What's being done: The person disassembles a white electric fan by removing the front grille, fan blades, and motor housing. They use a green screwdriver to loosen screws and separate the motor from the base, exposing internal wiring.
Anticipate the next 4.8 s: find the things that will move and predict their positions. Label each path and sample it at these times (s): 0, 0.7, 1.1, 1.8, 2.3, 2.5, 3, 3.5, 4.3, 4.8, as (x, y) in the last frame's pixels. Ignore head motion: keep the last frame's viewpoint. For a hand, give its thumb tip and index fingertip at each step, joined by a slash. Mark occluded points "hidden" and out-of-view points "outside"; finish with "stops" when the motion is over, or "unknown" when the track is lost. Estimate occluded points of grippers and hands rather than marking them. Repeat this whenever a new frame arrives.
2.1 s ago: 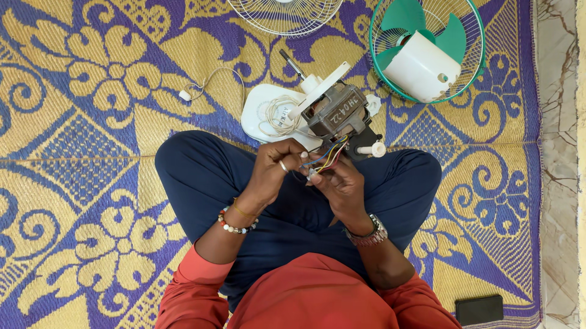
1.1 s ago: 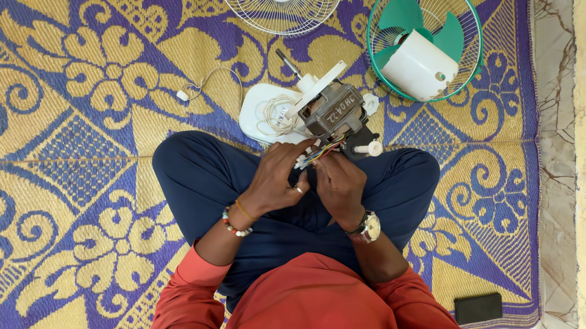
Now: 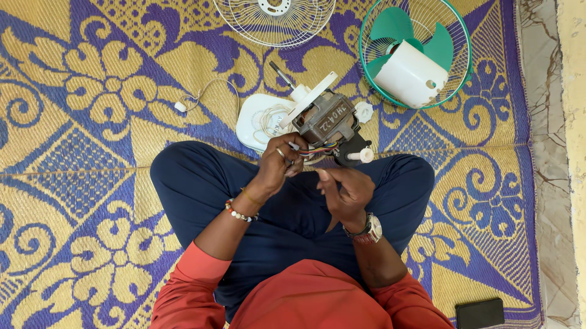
white fan body with motor and base: (307, 117) (317, 125) (316, 126) (309, 120) (308, 123) (305, 121) (312, 117) stops
left hand: (294, 153)/(306, 152) (299, 154)/(301, 134) (311, 158)/(317, 131) (314, 167)/(308, 128) (308, 170)/(308, 145) (311, 159)/(308, 142) (313, 154)/(304, 102) (304, 141)/(305, 109) (303, 130)/(305, 117) (306, 137)/(309, 119)
right hand: (323, 170)/(322, 170) (321, 177)/(379, 127) (330, 161)/(363, 103) (339, 151)/(349, 87) (366, 145)/(362, 88) (415, 127)/(408, 108) (310, 193)/(344, 153) (375, 147)/(377, 138) (364, 151)/(381, 138) (356, 148)/(404, 116)

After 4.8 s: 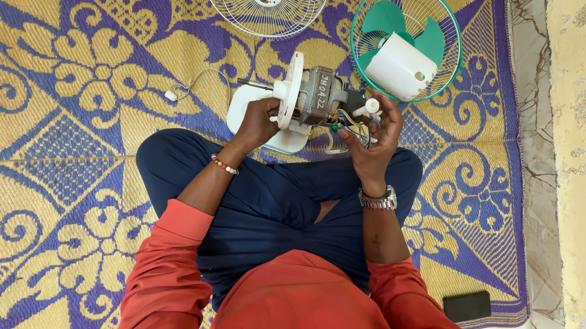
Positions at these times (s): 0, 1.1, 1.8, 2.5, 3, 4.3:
white fan body with motor and base: (296, 101) (294, 100) (286, 75) (267, 66) (271, 62) (264, 47)
left hand: (291, 125)/(294, 108) (306, 137)/(303, 115) (295, 114)/(290, 81) (258, 92)/(258, 71) (268, 95)/(264, 72) (290, 85)/(278, 51)
right hand: (338, 128)/(383, 94) (315, 128)/(348, 84) (323, 79)/(355, 43) (319, 61)/(337, 42) (312, 53)/(336, 34) (284, 44)/outside

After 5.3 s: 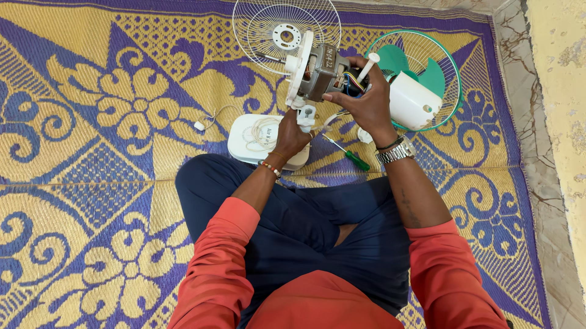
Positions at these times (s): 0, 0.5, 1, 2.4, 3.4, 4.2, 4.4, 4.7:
white fan body with motor and base: (297, 101) (296, 108) (286, 116) (277, 122) (278, 125) (281, 124) (280, 126) (280, 129)
left hand: (319, 131)/(306, 107) (293, 131)/(291, 112) (268, 134)/(274, 119) (260, 130)/(267, 122) (261, 133)/(267, 124) (264, 133)/(269, 126) (272, 144)/(276, 125) (269, 139)/(275, 125)
right hand: (320, 95)/(346, 55) (336, 102)/(353, 72) (331, 123)/(336, 103) (328, 124)/(326, 121) (335, 117)/(326, 121) (334, 106)/(332, 103) (325, 113)/(326, 106) (323, 117)/(326, 108)

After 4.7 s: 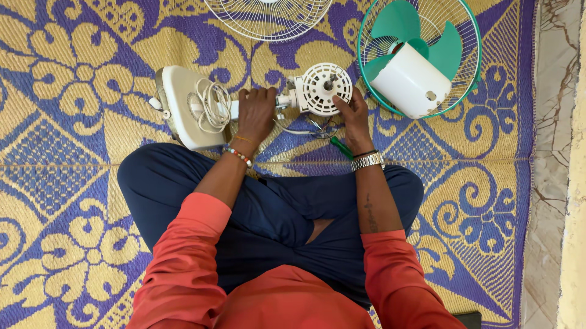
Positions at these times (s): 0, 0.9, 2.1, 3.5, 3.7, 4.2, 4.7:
white fan body with motor and base: (277, 101) (273, 101) (257, 104) stops
green screwdriver: (337, 143) (337, 143) (337, 143) (376, 66) (374, 65) (369, 67) (363, 69)
left hand: (264, 109)/(272, 93) (258, 109)/(266, 100) (309, 127)/(304, 79) (317, 135)/(308, 72) stops
right hand: (333, 94)/(337, 80) (333, 103)/(334, 91) (363, 146)/(373, 139) (380, 64)/(394, 39) (377, 65)/(391, 44) (373, 69)/(392, 47) (365, 73)/(382, 52)

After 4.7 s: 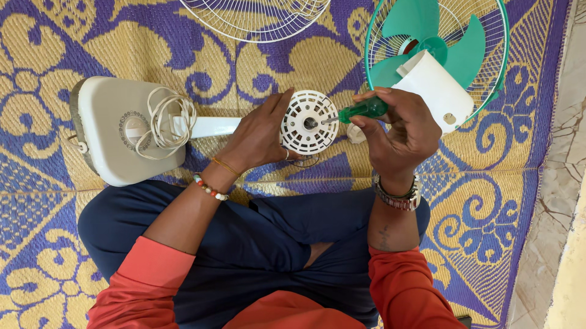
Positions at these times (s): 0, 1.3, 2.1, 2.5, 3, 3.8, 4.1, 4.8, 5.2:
green screwdriver: (353, 112) (351, 117) (350, 117) (349, 119) (346, 129) (351, 125) (342, 130) (351, 128) (349, 129)
right hand: (355, 113)/(381, 90) (350, 121)/(379, 96) (348, 121)/(378, 98) (347, 123)/(377, 100) (329, 143)/(365, 113) (346, 132)/(374, 108) (339, 137)/(347, 115) (341, 136)/(362, 117) (344, 135)/(367, 112)

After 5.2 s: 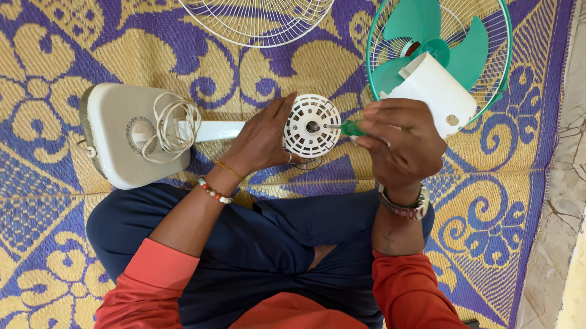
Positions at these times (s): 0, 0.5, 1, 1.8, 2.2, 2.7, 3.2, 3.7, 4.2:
right hand: (346, 135)/(368, 111) (357, 125)/(364, 107) (336, 140)/(356, 119) (340, 132)/(357, 118) (343, 128)/(355, 119) (343, 142)/(360, 117) (337, 138)/(357, 125) (356, 127)/(363, 122) (345, 132)/(360, 121)

